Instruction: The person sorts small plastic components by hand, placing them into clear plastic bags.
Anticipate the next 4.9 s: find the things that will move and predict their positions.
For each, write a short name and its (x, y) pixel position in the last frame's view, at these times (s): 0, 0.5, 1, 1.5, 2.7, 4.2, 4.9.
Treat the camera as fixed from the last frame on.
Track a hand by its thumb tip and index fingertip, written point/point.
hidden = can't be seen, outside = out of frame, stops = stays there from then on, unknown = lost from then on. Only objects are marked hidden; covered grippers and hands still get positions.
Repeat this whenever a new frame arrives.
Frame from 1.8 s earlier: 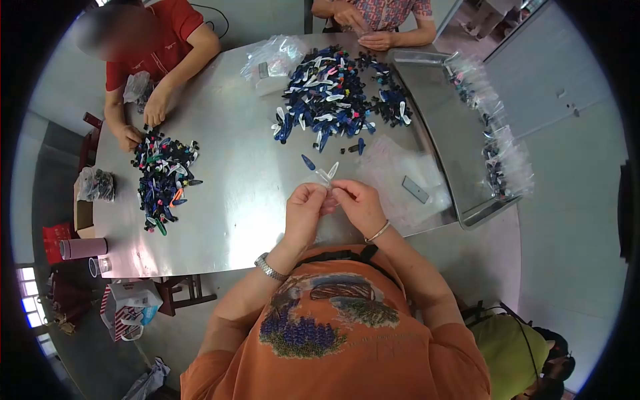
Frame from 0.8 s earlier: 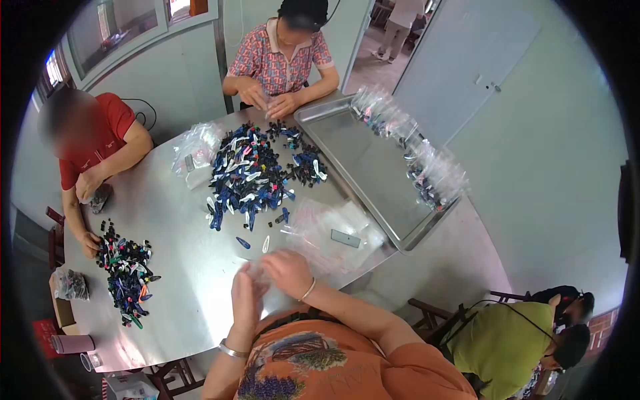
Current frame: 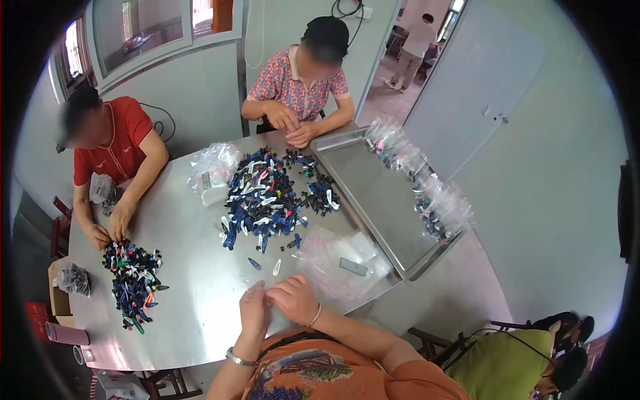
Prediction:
clear plastic bag: (266, 300) (269, 302) (257, 298) (260, 303) (266, 306) (236, 297) (238, 300)
white snap hair clip: (277, 267) (277, 267) (277, 267) (277, 267) (277, 267) (255, 275) hidden
left hand: (260, 288)/(267, 283) (262, 290)/(277, 287) (240, 285)/(248, 279) (248, 289)/(253, 283) (248, 288)/(259, 286) (221, 284)/(224, 281) (221, 292)/(226, 288)
right hand: (276, 298)/(272, 293) (275, 295)/(274, 285) (269, 306)/(266, 300) (268, 306)/(264, 300) (269, 302)/(266, 296) (258, 279)/(257, 275) (253, 286)/(249, 278)

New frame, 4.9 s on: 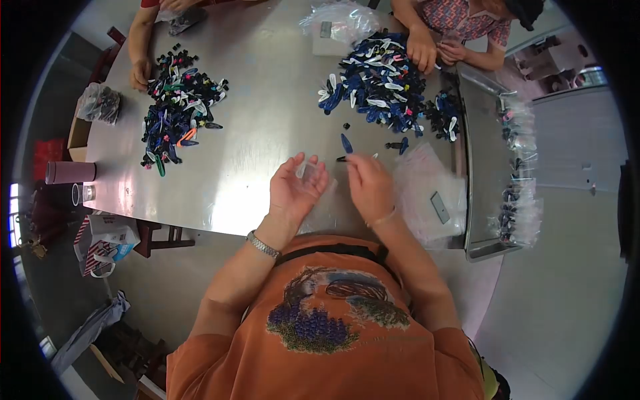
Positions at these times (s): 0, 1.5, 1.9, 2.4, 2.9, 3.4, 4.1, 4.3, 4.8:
clear plastic bag: (312, 178) (308, 175) (310, 175) (309, 176) (310, 178) (312, 175) (305, 178) (295, 185) (294, 185)
blue snap hair clip: (346, 143) (315, 182) (315, 184) (316, 185) (316, 186) (317, 182) (312, 184) (305, 190) (303, 191)
white snap hair clip: hidden (306, 167) (308, 168) (307, 170) (307, 171) (306, 171) (301, 173) (292, 179) (290, 180)
black hair clip: (342, 159) (298, 175) (300, 176) (299, 177) (300, 179) (298, 179) (291, 182) (284, 190) (282, 191)
tiny black claw clip: (346, 126) (346, 126) (346, 126) (346, 126) (346, 126) (346, 126) (346, 126) (346, 126) (316, 160)
bunch of dark blue hair clips: hidden (354, 117) (346, 132) (339, 132) (339, 132) (339, 132) (339, 132) (326, 134) (344, 139)
left hand: (296, 160)/(305, 157) (297, 160)/(309, 154) (300, 160)/(311, 155) (302, 162)/(310, 157) (303, 162)/(310, 157) (300, 162)/(308, 157) (293, 165)/(301, 161) (285, 172)/(295, 167) (284, 173)/(291, 168)
right hand: (345, 173)/(346, 160) (365, 125)/(362, 111) (376, 135)/(373, 125) (359, 136)/(354, 132) (350, 140)/(349, 134) (326, 158)/(328, 154) (331, 177)/(333, 168) (329, 130)/(328, 125) (310, 156)/(311, 155)

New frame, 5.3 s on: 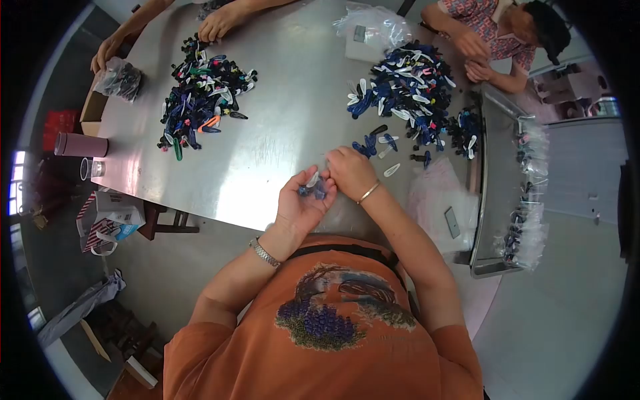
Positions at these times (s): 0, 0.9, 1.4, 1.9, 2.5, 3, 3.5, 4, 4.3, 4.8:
clear plastic bag: (316, 184) (340, 189) (353, 202) (361, 181) (508, 228) (516, 240) (523, 235) hidden hidden hidden
clear plastic bag: hidden hidden hidden hidden hidden hidden hidden hidden (462, 197) (444, 185)
left hand: (306, 171)/(314, 168) (328, 180)/(337, 174) (343, 192)/(349, 182) (350, 178)/(347, 165) (347, 183)/(348, 175) (346, 180)/(349, 173) (345, 181)/(346, 172) (344, 180)/(349, 172) (344, 181)/(349, 174) (416, 191)/(415, 172)
right hand: (329, 166)/(334, 163) (364, 202)/(364, 195) (379, 207)/(376, 198) (368, 197)/(367, 187) (514, 235)/(513, 230) (522, 248)/(523, 250) (505, 235)/(510, 232) (487, 217)/(491, 212) (464, 204)/(465, 206) (464, 199)/(463, 194)

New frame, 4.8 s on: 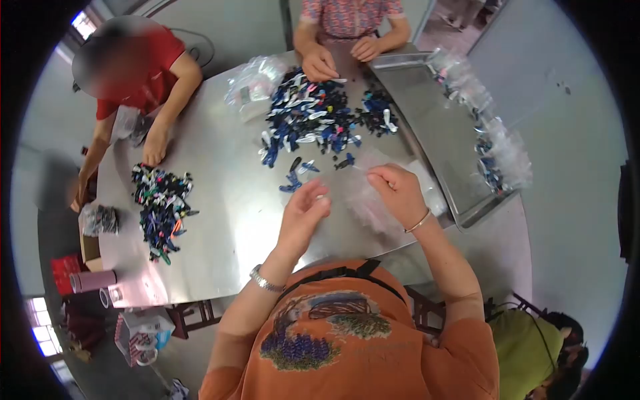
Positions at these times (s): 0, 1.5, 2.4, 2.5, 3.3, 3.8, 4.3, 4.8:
clear plastic bag: (348, 178) (298, 205) (299, 218) (296, 225) (300, 233) (282, 231) (275, 231) (271, 228)
left hand: (323, 199)/(320, 184) (283, 216)/(275, 209) (293, 212)/(294, 217) (284, 209)/(291, 204) (286, 215)/(295, 209) (268, 218)/(271, 214) (261, 220)/(265, 217) (260, 218)/(264, 213)
right hand: (374, 177)/(374, 173) (318, 214)/(312, 211) (313, 224)/(308, 211) (310, 230)/(307, 223) (309, 228)/(308, 223) (308, 232)/(300, 223) (314, 178)/(309, 169) (313, 180)/(313, 176)

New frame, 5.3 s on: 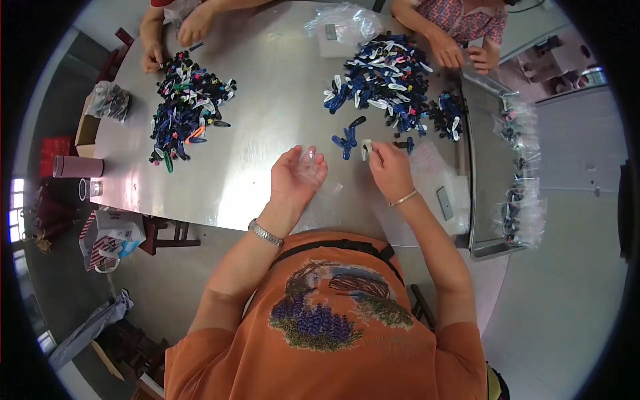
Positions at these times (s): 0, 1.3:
clear plastic bag: (310, 170) (322, 176)
white snap hair clip: (365, 152) (327, 174)
blue and white hair clips: (367, 146) (325, 178)
left hand: (295, 151)/(301, 148) (298, 154)/(314, 153)
right hand: (374, 153)/(373, 146) (352, 186)/(350, 181)

